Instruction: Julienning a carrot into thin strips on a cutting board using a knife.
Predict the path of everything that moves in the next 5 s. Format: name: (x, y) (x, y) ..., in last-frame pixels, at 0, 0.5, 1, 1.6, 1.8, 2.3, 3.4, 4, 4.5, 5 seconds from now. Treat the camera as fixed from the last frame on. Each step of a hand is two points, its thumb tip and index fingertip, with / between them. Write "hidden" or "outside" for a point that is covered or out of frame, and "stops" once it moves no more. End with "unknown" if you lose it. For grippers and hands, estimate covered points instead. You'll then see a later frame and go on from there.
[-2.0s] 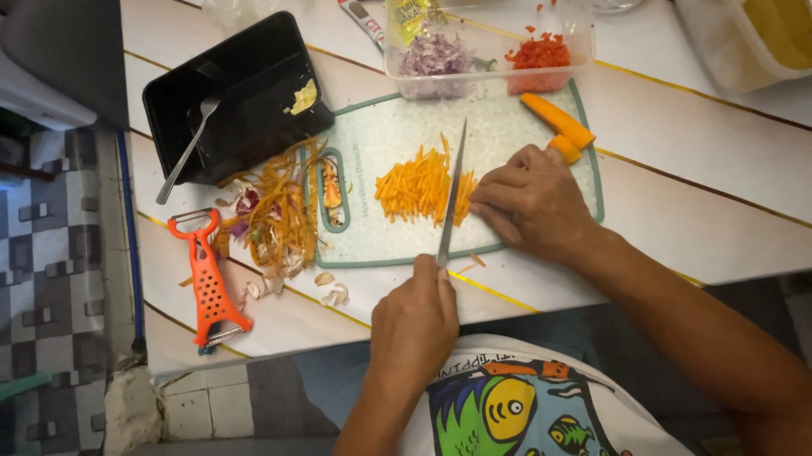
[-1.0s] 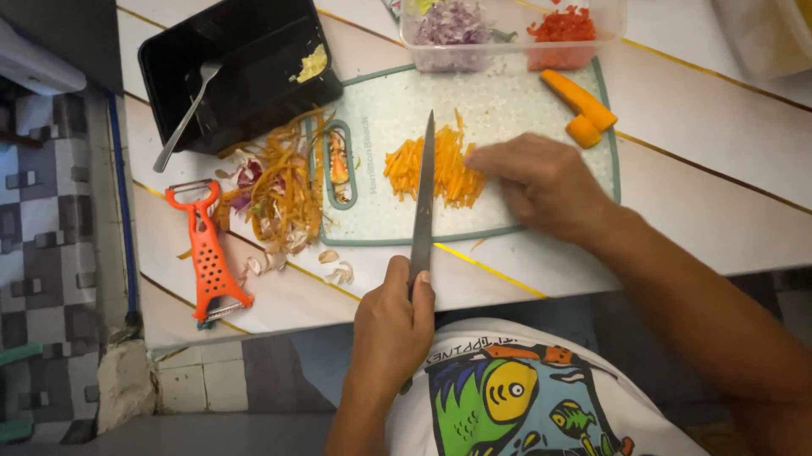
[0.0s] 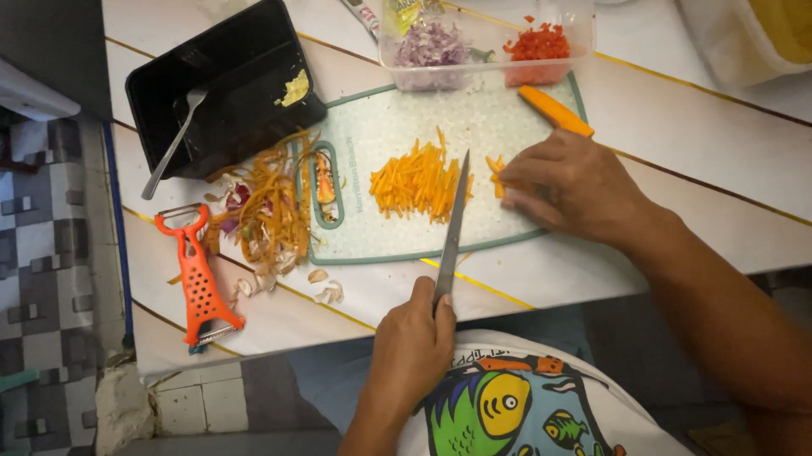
thin carrot slices: (497, 176) (496, 182) (491, 174) (493, 175) (490, 178) stops
left hand: (447, 300)/(437, 313) (441, 299)/(431, 311) (450, 292)/(440, 302) (456, 294)/(446, 303) stops
right hand: (502, 199)/(503, 182) (509, 180)/(493, 169) (501, 184)/(497, 175) (504, 180)/(500, 167) (497, 178)/(496, 172) (492, 192)/(491, 180) (483, 193)/(484, 183) (489, 195)/(494, 185) (487, 194)/(488, 187) (493, 189)/(488, 190)

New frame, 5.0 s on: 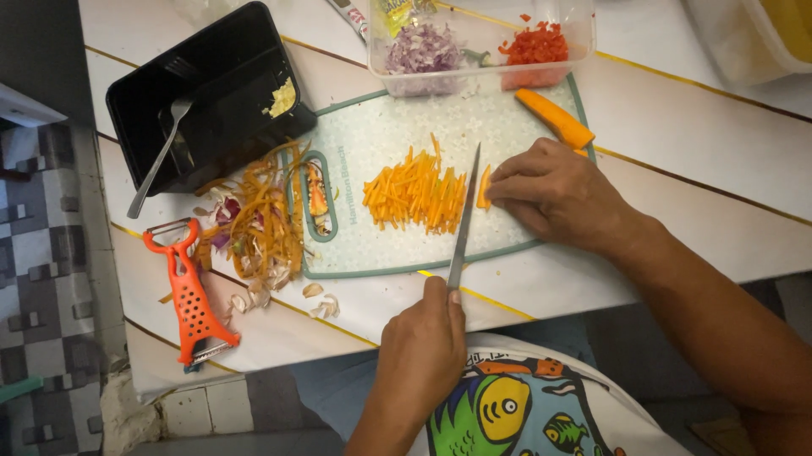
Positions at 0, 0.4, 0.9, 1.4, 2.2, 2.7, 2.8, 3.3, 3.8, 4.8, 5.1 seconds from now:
left hand: (457, 299)/(447, 312) (461, 298)/(454, 305) (461, 293)/(455, 300) (454, 300)/(453, 306) (454, 284)/(453, 294) (446, 297)/(455, 288) (447, 292)/(457, 284) (455, 293)/(447, 302) stops

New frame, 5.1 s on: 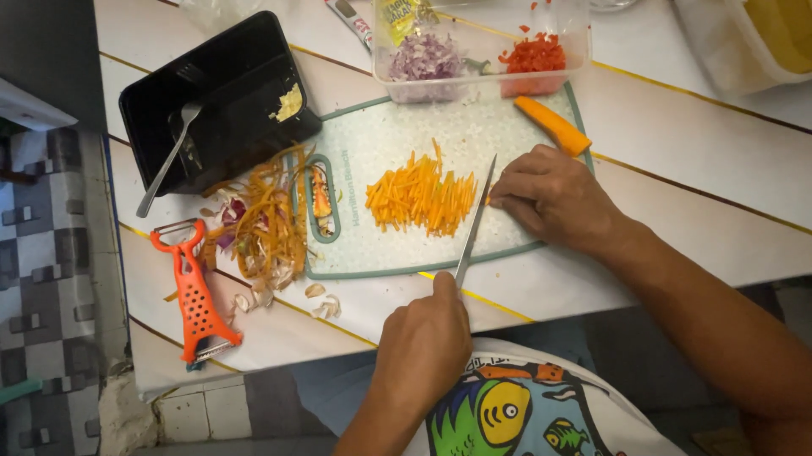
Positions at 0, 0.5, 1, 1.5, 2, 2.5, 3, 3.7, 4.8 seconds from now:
kitchen knife: (467, 250) (466, 246) (458, 251) (462, 250) (467, 245) (456, 237) (459, 245) (458, 250) (455, 254)
thin carrot slices: (488, 200) (490, 197) (487, 198) (488, 197) (489, 199) (496, 190) (503, 187) (485, 197) (474, 205)
left hand: (454, 302)/(446, 311) (450, 302)/(440, 309) (440, 306)/(436, 312) (443, 304)/(439, 309) (438, 306)/(447, 305) (448, 296)/(438, 306) (449, 299)/(443, 310) (454, 304)/(446, 312) (451, 306)/(444, 320)
right hand: (489, 196)/(493, 197) (491, 194)/(493, 193) (492, 193)/(492, 190) (489, 193)/(490, 190) (491, 194)/(492, 187) (506, 183)/(494, 171) (524, 203)/(509, 187) (497, 219)/(491, 208) (488, 202)/(471, 218)

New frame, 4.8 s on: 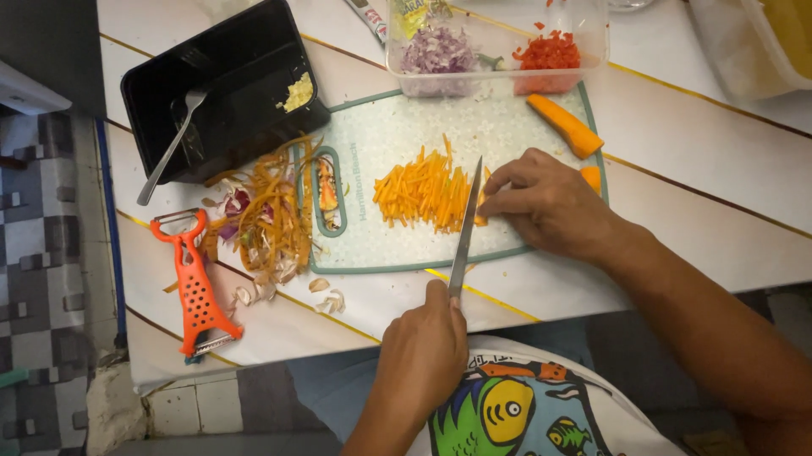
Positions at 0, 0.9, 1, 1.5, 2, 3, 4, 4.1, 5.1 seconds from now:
right hand: (497, 201)/(481, 216) (499, 201)/(497, 202) (507, 201)/(508, 201) (484, 224)/(490, 214) (491, 220)/(488, 213) (482, 225)/(484, 218) (479, 225)/(480, 217) stops

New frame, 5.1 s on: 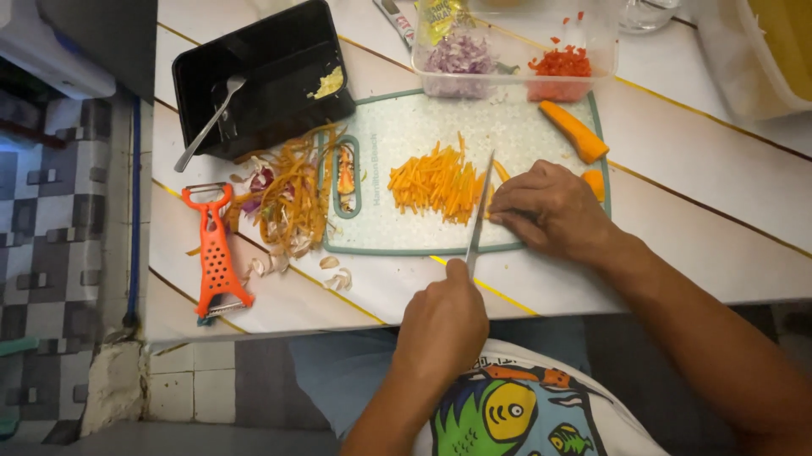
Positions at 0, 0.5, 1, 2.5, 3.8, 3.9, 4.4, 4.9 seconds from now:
left hand: (459, 297)/(461, 295) (467, 308)/(464, 307) (463, 295)/(466, 295) (457, 298)/(459, 305) (458, 291)/(451, 306) stops
right hand: (491, 214)/(492, 211) (492, 215)/(494, 214) (491, 215)/(492, 212) (488, 216)/(490, 206) (518, 214)/(513, 204) (515, 210)/(507, 201) (496, 223)/(497, 214) (488, 220)/(495, 200)

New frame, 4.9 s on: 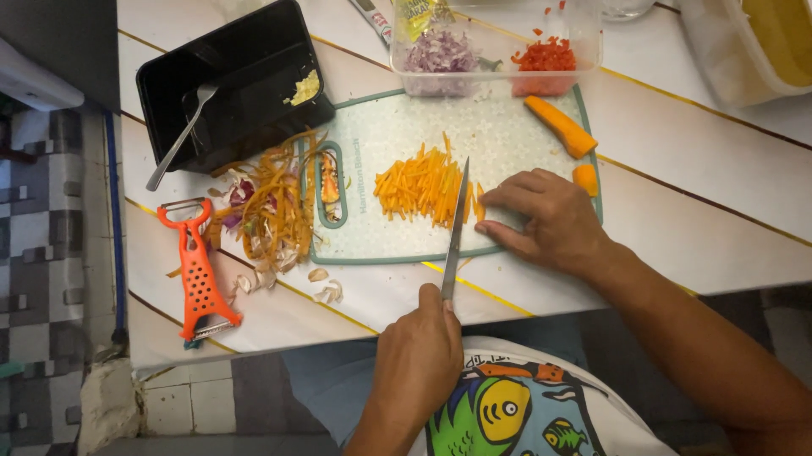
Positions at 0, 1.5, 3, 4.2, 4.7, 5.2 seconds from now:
kitchen knife: (453, 252) (469, 250) (456, 238) (445, 262) (451, 262) (447, 257)
short carrot chunk: (585, 179) (585, 179) (585, 179) (585, 179) (599, 188) (523, 209)
left hand: (450, 307)/(444, 319) (452, 312)/(458, 304) (449, 294)/(439, 287) (437, 312)/(425, 309) (451, 307)/(444, 323) (448, 296)/(446, 312)
right hand: (477, 225)/(483, 203) (485, 214)/(484, 212) (496, 198)/(492, 184) (466, 202)/(453, 202) (587, 201)/(601, 173) (529, 222)/(519, 196)

